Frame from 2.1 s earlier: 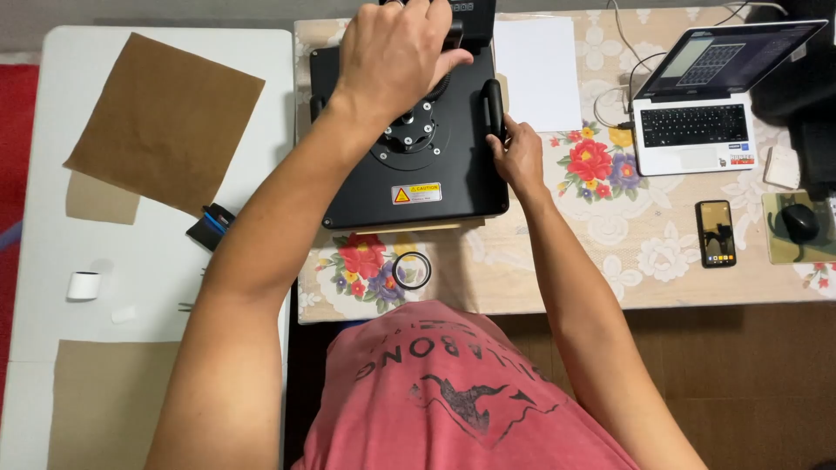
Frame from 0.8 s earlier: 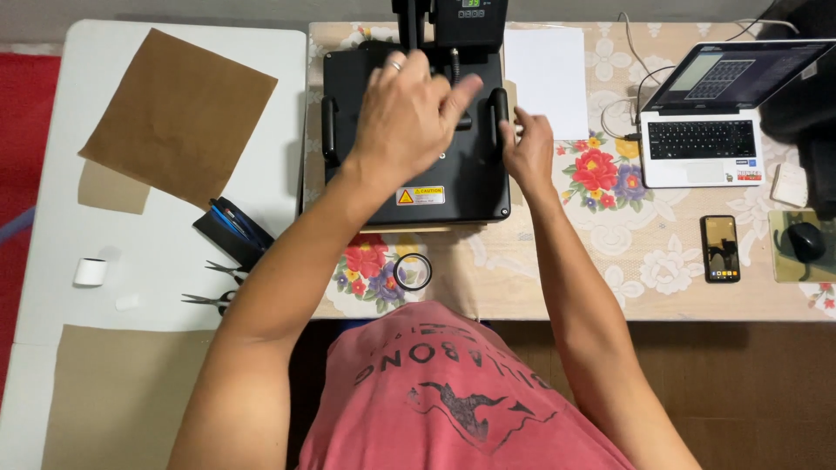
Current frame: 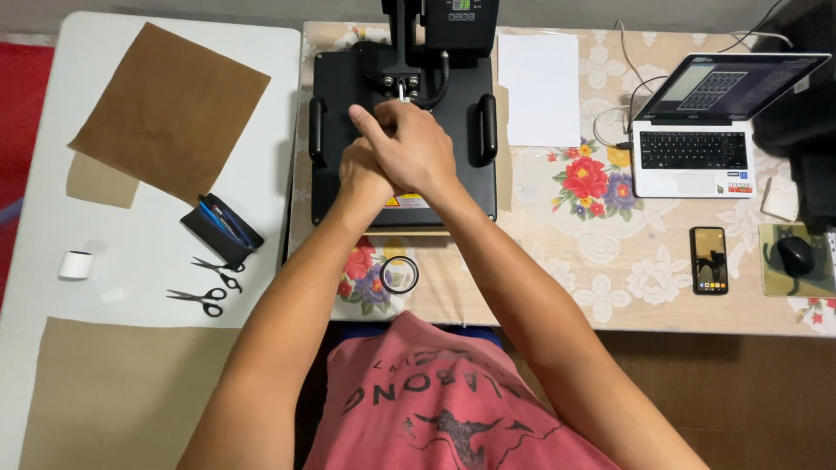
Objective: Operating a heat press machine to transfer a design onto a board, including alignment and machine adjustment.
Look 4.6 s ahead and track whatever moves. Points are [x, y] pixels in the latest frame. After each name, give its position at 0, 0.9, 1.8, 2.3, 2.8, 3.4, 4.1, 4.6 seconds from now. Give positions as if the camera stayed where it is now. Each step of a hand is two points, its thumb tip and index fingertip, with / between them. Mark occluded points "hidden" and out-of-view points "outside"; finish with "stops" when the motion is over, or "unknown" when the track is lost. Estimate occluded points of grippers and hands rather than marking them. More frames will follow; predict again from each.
black heat press lever handle: [400, 141] [395, 154] [401, 161] stops
left hand: [452, 156]/[437, 172] [406, 168]/[399, 179] [405, 175]/[400, 189] [404, 169]/[400, 187] [403, 173]/[401, 187] stops
right hand: [350, 113]/[372, 131] [364, 157]/[399, 121] [368, 167]/[382, 147] stops

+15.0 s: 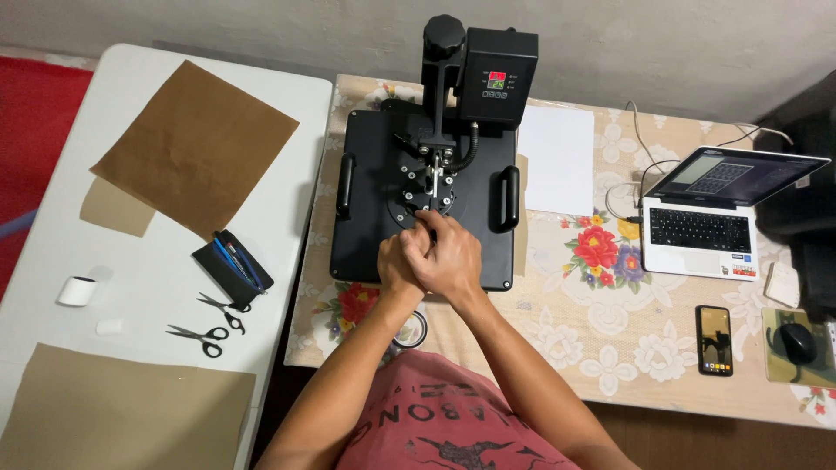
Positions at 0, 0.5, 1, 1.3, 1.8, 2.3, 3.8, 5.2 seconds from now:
left hand: [430, 241]/[424, 254] [430, 241]/[424, 255] [429, 241]/[424, 253] [429, 241]/[424, 255] [428, 242]/[421, 255] [434, 240]/[426, 250] [416, 241]/[409, 245] [435, 240]/[426, 249]
right hand: [402, 237]/[415, 215] [402, 238]/[415, 215] [402, 237]/[414, 214] [402, 239]/[415, 215] [404, 241]/[419, 218] [404, 241]/[422, 218] [431, 240]/[433, 226] [405, 243]/[425, 220]

